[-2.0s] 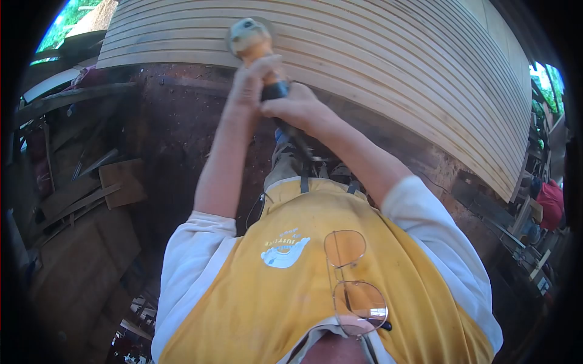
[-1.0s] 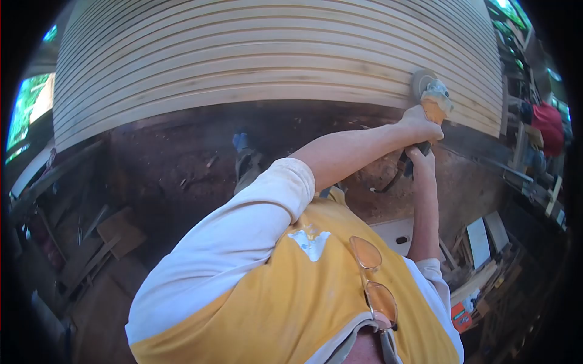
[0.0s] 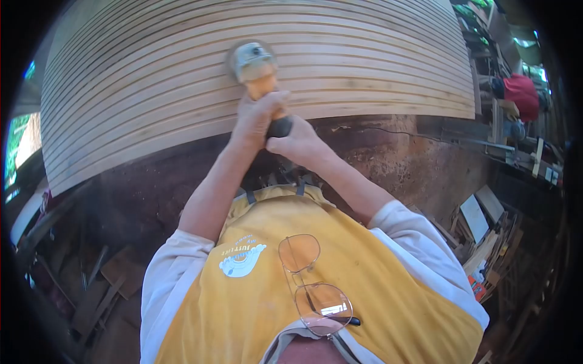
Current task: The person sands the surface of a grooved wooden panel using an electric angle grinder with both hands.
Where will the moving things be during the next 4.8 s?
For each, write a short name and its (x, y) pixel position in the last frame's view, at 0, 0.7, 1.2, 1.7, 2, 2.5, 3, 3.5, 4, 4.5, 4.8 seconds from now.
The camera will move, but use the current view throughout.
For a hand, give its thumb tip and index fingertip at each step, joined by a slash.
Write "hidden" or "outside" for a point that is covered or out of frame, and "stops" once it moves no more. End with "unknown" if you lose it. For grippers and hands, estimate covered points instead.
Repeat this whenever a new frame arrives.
orange and black angle grinder: (263, 88) (331, 65) (114, 101) (400, 62) (402, 60) (128, 71) (265, 22) (392, 31) (138, 36) outside outside
left hand: (284, 93)/(278, 90) (351, 76)/(342, 73) (122, 93)/(126, 92) (414, 77)/(407, 75) (415, 76)/(406, 71) (138, 61)/(139, 62) (283, 27)/(276, 25) (407, 42)/(400, 37) (148, 26)/(147, 32) outside (378, 2)/(372, 2)
right hand: (270, 145)/(270, 134) (326, 116)/(324, 111) (133, 138)/(147, 126) (394, 99)/(390, 98) (393, 95)/(388, 92) (142, 107)/(153, 102) (264, 69)/(265, 65) (385, 62)/(381, 62) (146, 69)/(156, 66) (280, 17)/(281, 20) (355, 18)/(353, 21)

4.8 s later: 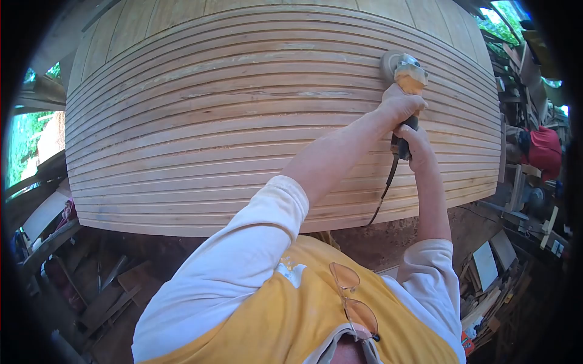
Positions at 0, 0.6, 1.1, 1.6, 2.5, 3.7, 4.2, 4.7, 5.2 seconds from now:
orange and black angle grinder: (409, 89) (136, 110) (401, 100) (217, 116) (345, 131) (319, 120) (151, 130) (435, 108) (348, 84)
left hand: (423, 104)/(417, 99) (143, 96)/(146, 98) (415, 115)/(409, 110) (232, 114)/(229, 112) (366, 148)/(359, 141) (337, 135)/(331, 124) (160, 122)/(162, 120) (447, 122)/(442, 117) (374, 92)/(365, 90)
right hand: (395, 128)/(393, 126) (151, 146)/(164, 137) (388, 146)/(388, 143) (230, 171)/(231, 158) (337, 188)/(338, 174) (313, 180)/(312, 174) (169, 175)/(173, 160) (421, 144)/(417, 141) (348, 137)/(347, 132)

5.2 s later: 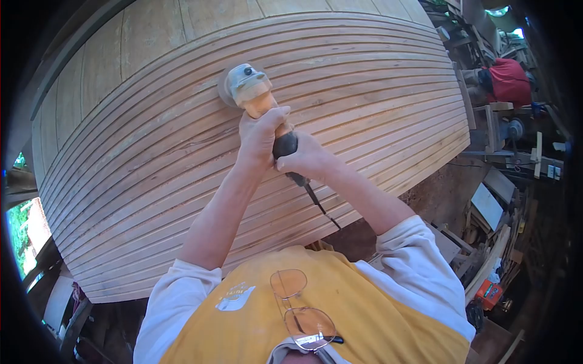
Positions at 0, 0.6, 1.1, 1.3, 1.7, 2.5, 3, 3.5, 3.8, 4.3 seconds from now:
orange and black angle grinder: (263, 109) (325, 96) (297, 100) (368, 78) (306, 76) (255, 85) (183, 122) (264, 95) (371, 65) (236, 88)
left hand: (292, 106)/(283, 108) (348, 102)/(340, 101) (324, 102)/(315, 98) (384, 84)/(375, 81) (327, 77)/(318, 77) (278, 82)/(270, 82) (199, 114)/(196, 115) (287, 96)/(281, 96) (390, 75)/(383, 72) (257, 82)/(250, 84)
right hand: (280, 163)/(281, 156) (332, 146)/(328, 140) (315, 150)/(313, 138) (366, 124)/(362, 121) (317, 126)/(312, 122) (273, 137)/(272, 131) (211, 171)/(212, 162) (272, 148)/(273, 141) (369, 105)/(366, 104) (256, 137)/(256, 133)

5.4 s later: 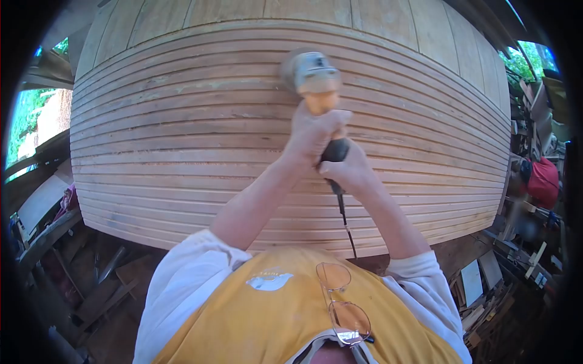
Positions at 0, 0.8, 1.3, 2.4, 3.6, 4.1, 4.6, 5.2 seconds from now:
orange and black angle grinder: (322, 104) (401, 66) (148, 54) (226, 30) (123, 64) (292, 46) (89, 85) (66, 99)
left hand: (346, 113)/(337, 105) (417, 83)/(411, 80) (160, 44)/(162, 46) (248, 35)/(243, 34) (129, 61)/(132, 61) (313, 60)/(310, 58) (95, 79)/(97, 80) (69, 93)/(73, 91)
right hand: (320, 168)/(319, 158) (386, 109)/(384, 107) (154, 95)/(165, 92) (217, 84)/(226, 83) (121, 107)/(128, 101) (265, 93)/(272, 92) (94, 118)/(102, 114) (70, 123)/(76, 120)

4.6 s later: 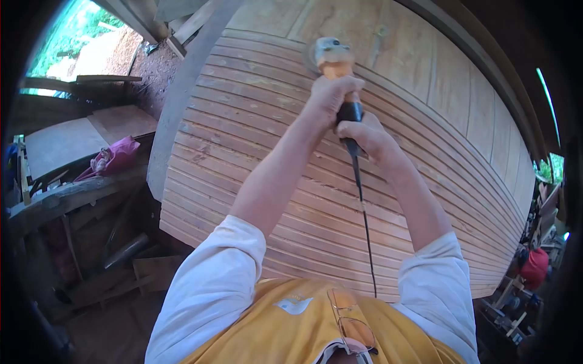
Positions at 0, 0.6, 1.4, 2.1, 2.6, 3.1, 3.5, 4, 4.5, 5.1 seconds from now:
orange and black angle grinder: (340, 76) (247, 45) (222, 57) (173, 185) (172, 235) (173, 242) (238, 197) (469, 196) (412, 115) (337, 83)
left hand: (361, 82)/(353, 81) (265, 42)/(264, 45) (240, 53)/(240, 54) (177, 179)/(182, 173) (173, 232)/(177, 230) (177, 240)/(180, 235) (256, 205)/(254, 198) (476, 209)/(471, 205) (430, 125)/(420, 119) (356, 87)/(347, 87)
right hand: (337, 130)/(341, 130) (250, 90)/(258, 92) (227, 103)/(236, 103) (202, 225)/(206, 214) (209, 262)/(206, 249) (206, 273)/(204, 257) (258, 247)/(264, 233) (448, 224)/(447, 221) (399, 161)/(399, 161) (326, 139)/(330, 138)

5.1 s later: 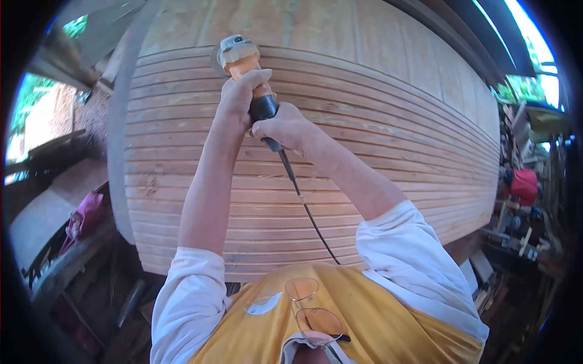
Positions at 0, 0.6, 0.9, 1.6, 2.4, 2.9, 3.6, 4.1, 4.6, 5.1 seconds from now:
orange and black angle grinder: (248, 75) (434, 119) (446, 125) (319, 61) (336, 62) (150, 63) (206, 59) (147, 83) (137, 79) (202, 90)
left hand: (268, 71)/(261, 74) (446, 129)/(440, 126) (453, 137)/(449, 134) (329, 58)/(320, 61) (357, 68)/(347, 67) (163, 53)/(164, 56) (228, 57)/(224, 58) (161, 77)/(163, 77) (151, 67)/(154, 69) (220, 84)/(218, 85)
right hand: (253, 134)/(258, 131) (426, 153)/(421, 150) (438, 156)/(433, 153) (322, 109)/(318, 105) (337, 109)/(334, 108) (155, 106)/(164, 103) (212, 108)/(219, 108) (151, 128)/(159, 126) (140, 120)/(149, 117) (204, 143)/(210, 140)

